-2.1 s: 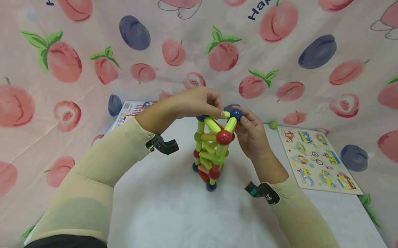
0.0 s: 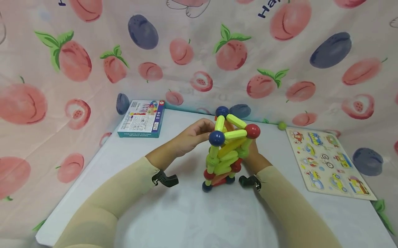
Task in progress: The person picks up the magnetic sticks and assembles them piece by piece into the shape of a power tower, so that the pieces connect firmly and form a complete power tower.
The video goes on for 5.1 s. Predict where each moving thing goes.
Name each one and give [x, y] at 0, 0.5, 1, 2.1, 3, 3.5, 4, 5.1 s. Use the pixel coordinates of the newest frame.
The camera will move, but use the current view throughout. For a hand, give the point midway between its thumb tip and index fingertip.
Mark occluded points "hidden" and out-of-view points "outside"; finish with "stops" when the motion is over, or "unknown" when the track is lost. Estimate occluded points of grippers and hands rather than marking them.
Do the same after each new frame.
short lime-green magnetic stick: [220, 124] [222, 122] [223, 121] [221, 124] [227, 134] stops
long yellow magnetic stick: hidden hidden [244, 104] [232, 92] [225, 119] stops
long lime-green magnetic stick: hidden hidden hidden hidden hidden hidden [260, 103] [226, 91]
left hand: [215, 132] [219, 124] [217, 107] [221, 131] [213, 138] stops

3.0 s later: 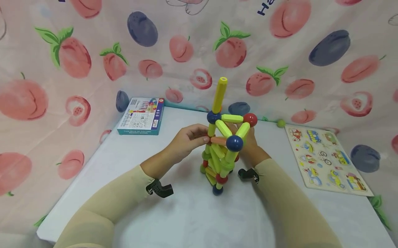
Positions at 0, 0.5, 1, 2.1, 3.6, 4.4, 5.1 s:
long lime-green magnetic stick: hidden hidden [259, 100] [226, 88] stops
long orange magnetic stick: hidden hidden hidden hidden hidden [244, 108] [262, 107]
left hand: [212, 135] [212, 136] [212, 135] [210, 137] [209, 125] [210, 109] [219, 104]
right hand: [221, 126] [217, 130] [252, 106] [244, 159] [239, 133] [242, 116] [257, 121]

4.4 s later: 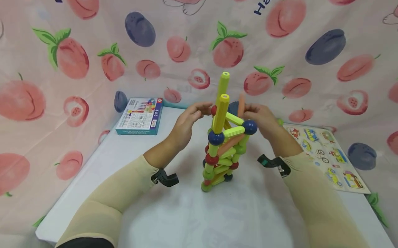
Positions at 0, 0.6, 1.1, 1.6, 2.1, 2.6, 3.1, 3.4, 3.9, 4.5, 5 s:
long yellow magnetic stick: [221, 114] [221, 114] [221, 114] [221, 114] [221, 114] [221, 114] [221, 114] [221, 114] [221, 114] [228, 112] [229, 110]
long lime-green magnetic stick: [223, 87] [223, 87] [223, 87] [224, 88] [229, 91] [231, 89] [232, 91] stops
long orange magnetic stick: [241, 107] [259, 105] [260, 106] [260, 106] [260, 106] [260, 106] [260, 106] [252, 105] [247, 106] stops
green magnetic ball: [280, 122] [280, 122] [280, 122] [276, 123] [267, 61] [239, 71] [243, 74] [246, 79] [245, 79] [242, 81] [242, 81]
left hand: [208, 108] [216, 104] [220, 101] [227, 93] [231, 93] [232, 85] [238, 75] [241, 79] [239, 77] [229, 107] [230, 107]
right hand: [240, 115] [253, 119] [276, 106] [276, 124] [267, 64] [240, 72] [268, 78] [251, 101] [243, 102] [243, 103] [250, 90]

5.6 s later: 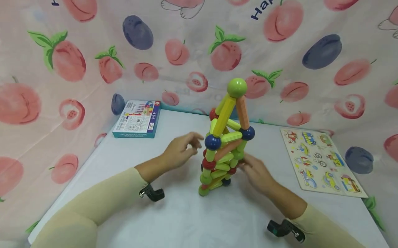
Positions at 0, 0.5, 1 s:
magnetic stick-and-ball tower: [223, 153] [223, 152] [224, 138]
short lime-green magnetic stick: [231, 137] [230, 137] [229, 118]
long yellow magnetic stick: [224, 116] [223, 116] [224, 95]
long lime-green magnetic stick: [221, 105] [223, 105] [235, 92]
long orange magnetic stick: [243, 112] [242, 112] [243, 98]
green magnetic ball: [237, 88] [236, 88] [240, 72]
left hand: [200, 144] [205, 190] [204, 169]
right hand: [238, 157] [226, 178] [226, 170]

